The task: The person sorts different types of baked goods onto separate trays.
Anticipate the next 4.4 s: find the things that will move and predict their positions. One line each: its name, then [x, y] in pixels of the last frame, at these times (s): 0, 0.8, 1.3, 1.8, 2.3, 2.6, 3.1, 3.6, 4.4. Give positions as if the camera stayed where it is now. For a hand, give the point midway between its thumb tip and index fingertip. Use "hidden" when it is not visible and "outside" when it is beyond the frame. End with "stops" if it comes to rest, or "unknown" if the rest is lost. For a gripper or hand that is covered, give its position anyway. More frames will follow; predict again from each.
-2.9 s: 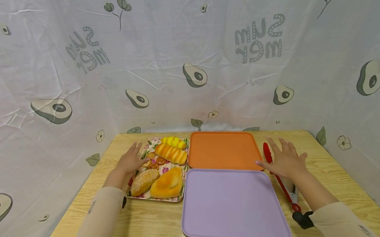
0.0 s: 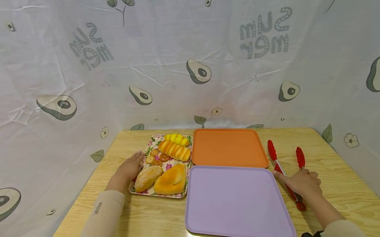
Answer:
red-tipped metal tongs: [283, 175] [283, 169] [280, 161] [264, 157] [245, 158] [233, 160] [217, 171] [204, 187] [201, 193]
right hand: [293, 173] [296, 172] [293, 165] [278, 158] [257, 157] [245, 157] [227, 167] [214, 180] [209, 185]

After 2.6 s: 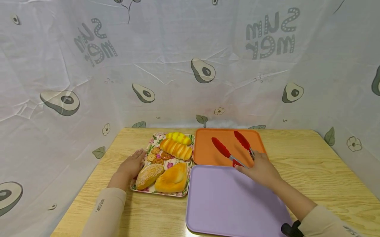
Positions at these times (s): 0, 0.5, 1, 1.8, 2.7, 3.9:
red-tipped metal tongs: [236, 161] [220, 171] [207, 187] [203, 193] [203, 188] [225, 181]
triangular golden bread: [173, 178] [173, 178] [173, 178] [173, 178] [171, 180] [190, 171]
right hand: [247, 158] [230, 167] [216, 180] [211, 185] [210, 185] [233, 178]

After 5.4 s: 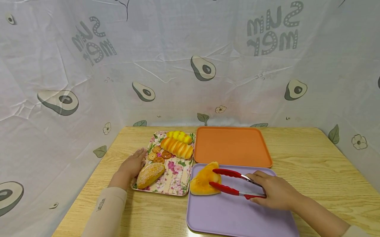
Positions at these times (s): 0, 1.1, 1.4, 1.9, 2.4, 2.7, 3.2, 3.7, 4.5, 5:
red-tipped metal tongs: [242, 194] [221, 174] [214, 169] [206, 163] [202, 161] [200, 161] [199, 160] [200, 159] [208, 152] [221, 153]
long ridged bread roll: [177, 147] [177, 147] [177, 147] [177, 147] [177, 147] [177, 147] [177, 147] [177, 147] [182, 137] [192, 137]
right hand: [251, 187] [231, 168] [225, 164] [217, 158] [213, 156] [211, 155] [209, 155] [209, 155] [219, 150] [231, 151]

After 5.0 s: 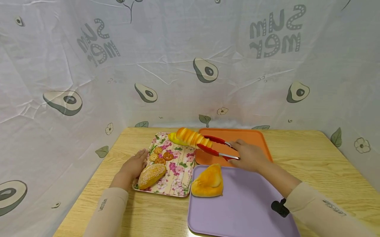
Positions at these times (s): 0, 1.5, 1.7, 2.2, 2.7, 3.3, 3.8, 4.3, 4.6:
red-tipped metal tongs: [222, 155] [275, 178] [280, 182] [289, 189] [292, 193] [294, 197] [293, 193] [270, 181] [254, 173]
long ridged bread roll: [194, 138] [237, 157] [240, 160] [244, 169] [246, 176] stops
right hand: [233, 153] [284, 175] [289, 178] [297, 185] [301, 188] [301, 189] [299, 183] [275, 172] [261, 166]

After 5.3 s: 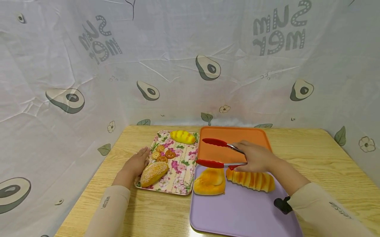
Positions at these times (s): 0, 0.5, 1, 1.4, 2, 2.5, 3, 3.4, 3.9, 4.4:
red-tipped metal tongs: [227, 165] [207, 163] [191, 169] [185, 174] [181, 175] [182, 172] [193, 163] [212, 161] [232, 160] [252, 167]
oval sesame bun: [155, 174] [155, 174] [155, 174] [155, 174] [155, 174] [154, 174] [161, 162] [179, 156] [196, 152] [212, 157]
right hand: [236, 157] [216, 155] [199, 159] [194, 163] [190, 166] [191, 165] [202, 157] [222, 156] [241, 156] [261, 162]

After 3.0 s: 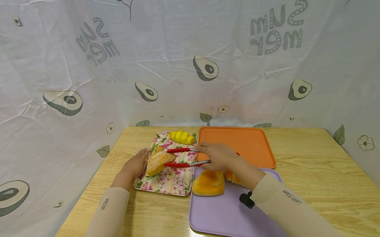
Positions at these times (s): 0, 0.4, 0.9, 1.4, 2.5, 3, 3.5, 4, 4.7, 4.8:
red-tipped metal tongs: [192, 164] [211, 161] [230, 160] [251, 167] [289, 191] [299, 204] [309, 217] [312, 223] [300, 206] [295, 200]
oval sesame bun: [160, 163] [178, 156] [194, 152] [211, 157] [240, 182] [248, 193] [255, 204] stops
right hand: [201, 157] [220, 157] [239, 156] [259, 162] [295, 184] [305, 196] [312, 208] [314, 209] [304, 194] [299, 189]

